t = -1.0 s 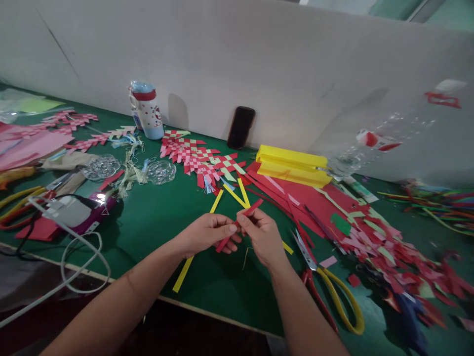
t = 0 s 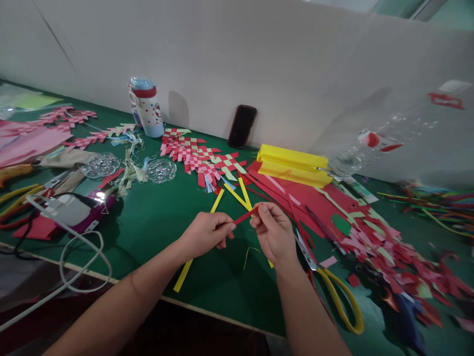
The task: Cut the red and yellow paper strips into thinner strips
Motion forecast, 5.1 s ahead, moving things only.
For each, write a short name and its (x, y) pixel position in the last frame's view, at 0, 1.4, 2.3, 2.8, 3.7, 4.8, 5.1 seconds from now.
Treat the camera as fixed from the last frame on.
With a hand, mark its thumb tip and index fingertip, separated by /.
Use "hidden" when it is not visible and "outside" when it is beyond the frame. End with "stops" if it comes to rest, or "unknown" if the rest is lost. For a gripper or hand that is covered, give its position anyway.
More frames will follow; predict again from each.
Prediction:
red paper strip: (243, 218) (239, 226) (233, 239) (230, 232) (240, 210) (244, 243) (231, 258)
left hand: (236, 226)/(233, 236) (237, 228)/(235, 240) (221, 205)/(224, 208) (239, 228)/(234, 237) (229, 220)/(227, 225) (239, 245)/(242, 231) (235, 256)/(240, 244)
right hand: (260, 205)/(258, 207) (260, 205)/(258, 211) (251, 209)/(251, 213) (252, 206)/(245, 208) (276, 204)/(268, 201) (220, 257)/(224, 267) (218, 275)/(221, 278)

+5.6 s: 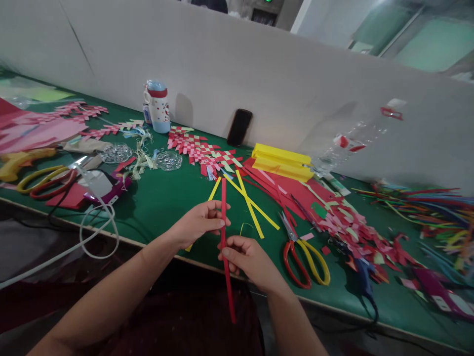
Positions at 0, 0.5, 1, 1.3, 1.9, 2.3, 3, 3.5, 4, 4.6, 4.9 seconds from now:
red paper strip: (225, 249) (215, 222) (229, 239) (243, 249) (215, 218) (219, 212) (215, 214) (215, 217) (212, 212) stops
craft knife: (303, 211) (303, 211) (303, 211) (303, 211) (303, 211) (302, 210) (304, 211) (303, 209) (270, 263) (258, 268) (258, 270)
left hand: (228, 222)/(230, 210) (207, 193)/(203, 193) (193, 241)/(196, 238) (200, 278)/(214, 290) (233, 262)/(230, 236) (222, 248)/(231, 248) (227, 237)/(229, 237) (226, 257)/(231, 239) (225, 254)/(233, 239) (231, 243)/(229, 239) (233, 242)/(227, 241)
right hand: (220, 248)/(221, 254) (229, 247)/(231, 258) (269, 232)/(270, 238) (265, 198)/(264, 193) (330, 228)/(326, 225) (308, 218)/(307, 216) (307, 216)/(307, 213) (306, 212)/(306, 210) (269, 269)/(263, 259) (268, 278)/(257, 269) (266, 280)/(256, 269)

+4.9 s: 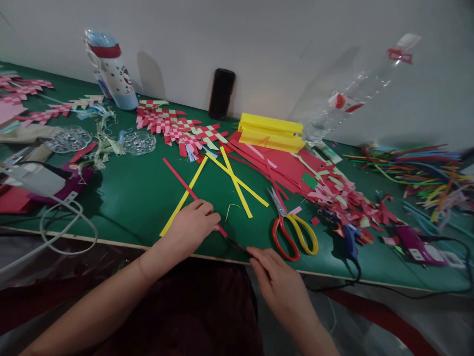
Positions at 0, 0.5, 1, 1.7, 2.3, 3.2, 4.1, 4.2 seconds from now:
craft knife: (245, 251) (248, 251) (241, 247) (240, 242) (239, 238) stops
left hand: (219, 226)/(213, 225) (218, 224)/(214, 223) (220, 223)/(215, 223) (215, 258)/(221, 228) (216, 258)/(222, 228) (217, 258)/(227, 231) (216, 258)/(222, 226) (216, 258)/(223, 226)
right hand: (254, 260)/(244, 249) (256, 259)/(249, 247) (252, 254)/(243, 241) (249, 251)/(243, 239) (250, 247)/(243, 236) stops

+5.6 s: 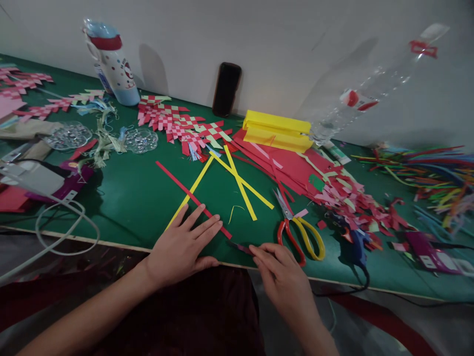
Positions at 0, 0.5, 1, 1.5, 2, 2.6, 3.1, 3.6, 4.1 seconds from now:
red paper strip: (193, 199) (193, 199) (196, 200) (196, 202) (197, 202) (197, 201) (197, 202) (197, 202) (201, 208)
craft knife: (247, 251) (247, 250) (244, 245) (241, 244) (240, 241) (243, 236) (240, 239) (241, 235) (237, 244)
right hand: (258, 257)/(248, 246) (258, 257)/(248, 245) (255, 253)/(245, 241) (251, 249)/(241, 238) (252, 246)/(241, 237) (252, 241)/(242, 233) (248, 244)/(239, 234) (248, 239)/(239, 231) (246, 250)/(236, 240)

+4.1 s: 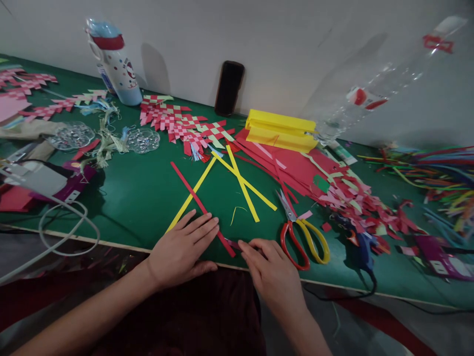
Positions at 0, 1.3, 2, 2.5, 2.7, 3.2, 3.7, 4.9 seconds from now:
craft knife: (239, 246) (239, 241) (237, 240) (234, 238) (235, 237) (237, 241) (234, 240) (234, 234)
left hand: (216, 267)/(222, 228) (217, 268)/(226, 233) (213, 278)/(231, 245) (211, 277)/(231, 244) (211, 276)/(231, 245) (210, 278)/(226, 239) (202, 280)/(227, 241) (205, 279)/(227, 242)
right hand: (248, 253)/(238, 242) (248, 245)/(239, 237) (247, 245)/(237, 235) (243, 244)/(235, 233) (245, 242)/(235, 232) (248, 247)/(238, 237) (244, 247)/(235, 235) (242, 240)/(235, 230)

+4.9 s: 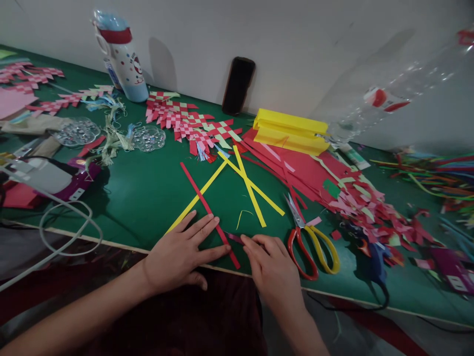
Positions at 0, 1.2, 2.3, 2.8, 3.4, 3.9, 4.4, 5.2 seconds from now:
red paper strip: (210, 214) (210, 223) (210, 223) (212, 229) (213, 234) stops
craft knife: (240, 239) (236, 246) (233, 239) (233, 243) (234, 247) (233, 243) (230, 241) (229, 238)
left hand: (208, 285)/(233, 247) (207, 292)/(231, 248) (206, 293)/(231, 247) (206, 296)/(231, 253) (202, 298)/(225, 249) stops
right hand: (248, 246)/(240, 235) (246, 252)/(237, 241) (243, 245)/(235, 234) (244, 248)/(234, 238) (247, 255)/(237, 243) (245, 250)/(235, 239) (240, 246)/(232, 236) (239, 245)/(231, 235)

